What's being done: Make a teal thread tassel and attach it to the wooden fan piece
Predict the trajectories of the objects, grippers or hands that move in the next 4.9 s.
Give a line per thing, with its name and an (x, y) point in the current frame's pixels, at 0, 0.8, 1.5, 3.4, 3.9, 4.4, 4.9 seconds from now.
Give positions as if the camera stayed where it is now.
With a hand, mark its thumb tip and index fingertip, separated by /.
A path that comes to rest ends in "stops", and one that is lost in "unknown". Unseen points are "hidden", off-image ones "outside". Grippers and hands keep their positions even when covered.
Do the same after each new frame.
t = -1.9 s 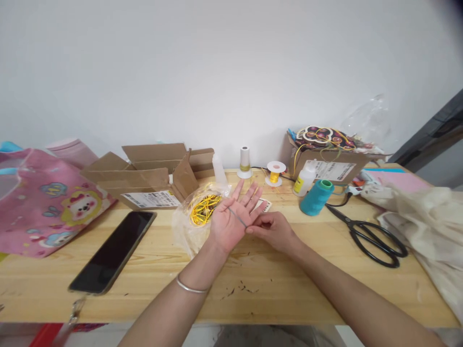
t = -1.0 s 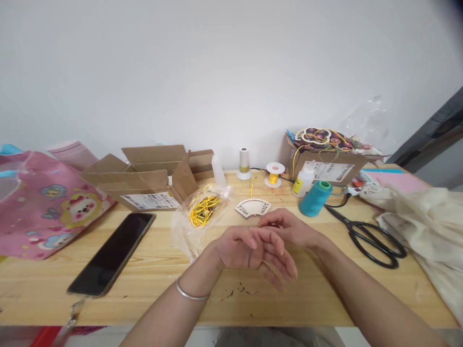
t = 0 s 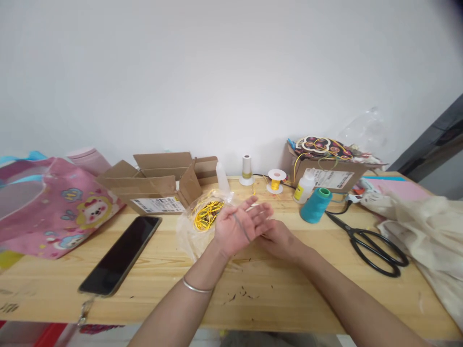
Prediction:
teal thread loops: (242, 227) (243, 214) (251, 231) (231, 211) (246, 225) (238, 226) (232, 212)
left hand: (239, 207)/(256, 199) (243, 190)/(260, 192) (262, 222)/(283, 217) (226, 186)/(246, 182) (241, 196)/(274, 212) (242, 209)/(263, 201) (225, 194)/(231, 174)
right hand: (253, 235)/(248, 237) (251, 210)/(249, 210) (248, 208)/(249, 210) unknown

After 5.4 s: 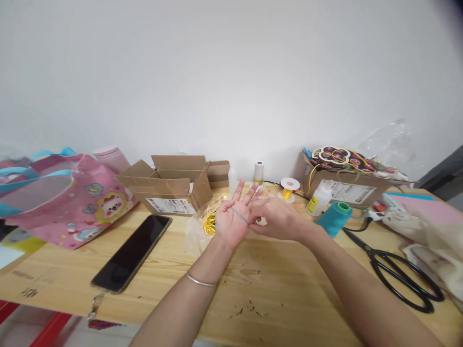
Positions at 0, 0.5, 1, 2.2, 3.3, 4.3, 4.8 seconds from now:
teal thread loops: (241, 216) (240, 216) (244, 225) (248, 220) (268, 247) (269, 242) (260, 246)
left hand: (238, 200)/(245, 180) (237, 200)/(245, 179) (240, 202)/(254, 190) (251, 205)/(262, 197) (283, 225)/(296, 228) (277, 218)/(287, 217) (276, 227)/(293, 229)
right hand: (254, 224)/(257, 227) (275, 229)/(282, 230) (249, 216)/(242, 221) unknown

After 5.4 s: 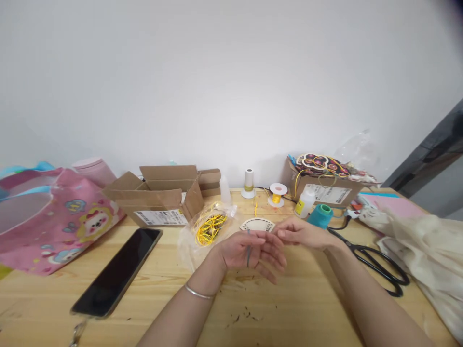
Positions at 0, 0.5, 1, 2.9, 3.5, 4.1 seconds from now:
teal thread loops: (248, 254) (260, 269) (243, 235) (244, 234) (241, 227) (244, 229)
left hand: (265, 241)/(281, 247) (281, 267)/(302, 273) (233, 203)/(260, 197) (227, 204)/(261, 203) (239, 207)/(246, 193) (244, 207)/(258, 200)
right hand: (277, 234)/(276, 247) (263, 224)/(263, 229) (255, 238)/(248, 239) unknown

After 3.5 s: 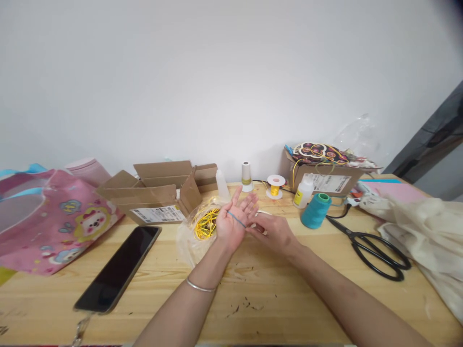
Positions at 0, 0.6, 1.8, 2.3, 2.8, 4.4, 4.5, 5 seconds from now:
teal thread loops: (237, 220) (241, 222) (252, 230) (260, 251) (241, 231) (233, 224) stops
left hand: (233, 200)/(241, 186) (239, 200)/(254, 192) (238, 202)/(271, 204) (274, 245)/(290, 237) (242, 211)/(257, 193) (232, 205)/(235, 185) (231, 205)/(235, 185) (228, 205)/(231, 183)
right hand: (248, 228)/(248, 227) (250, 229)/(252, 235) (263, 226)/(255, 224) (260, 224)/(258, 225) (252, 230)/(248, 230) (367, 128)/(357, 127) (367, 128)/(357, 127) (245, 247)/(241, 218)

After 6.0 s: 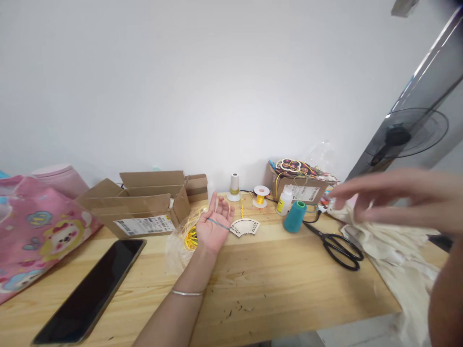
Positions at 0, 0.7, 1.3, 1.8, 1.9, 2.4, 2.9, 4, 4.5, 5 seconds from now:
teal thread loops: (219, 224) (227, 226) (227, 231) (239, 238) (237, 236) (223, 227) (240, 237) (228, 230) (228, 230) (244, 243)
left hand: (214, 211)/(215, 193) (224, 212)/(231, 193) (229, 215)/(236, 195) (240, 222)/(252, 205) (236, 219)/(245, 201) (221, 212)/(222, 189) (238, 219)/(246, 200) (227, 214)/(230, 193) (227, 214)/(229, 193) (246, 225)/(261, 207)
right hand: (353, 204)/(344, 189) (245, 216)/(233, 236) (259, 212)/(254, 205) (251, 218)/(240, 213) (248, 221)/(237, 226) (248, 220)/(250, 234) (256, 213)/(246, 204) (237, 237)/(237, 245) (240, 230)/(237, 232) (255, 212)/(247, 207)

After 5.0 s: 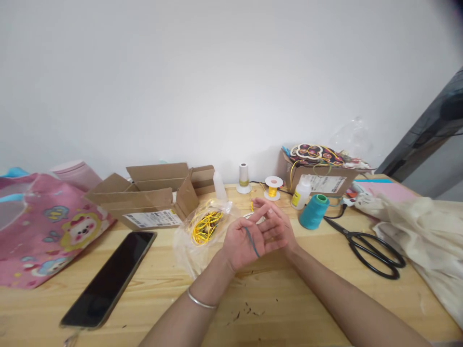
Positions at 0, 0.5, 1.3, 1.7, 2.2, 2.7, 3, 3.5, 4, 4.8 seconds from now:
teal thread loops: (252, 242) (236, 229) (231, 223) (232, 223) (239, 231) (236, 229) (228, 221) (228, 219) (249, 235) (253, 261)
left hand: (254, 222)/(272, 202) (226, 201)/(243, 187) (224, 201)/(235, 185) (222, 201)/(235, 185) (228, 202)/(250, 190) (217, 200)/(241, 187) (205, 197)/(225, 182) (208, 195)/(228, 183) (241, 203)/(273, 210) (275, 250)/(298, 261)
right hand: (265, 207)/(256, 201) (249, 225)/(248, 236) (244, 239)/(243, 245) (244, 239)/(243, 246) (270, 213)/(267, 203) unknown

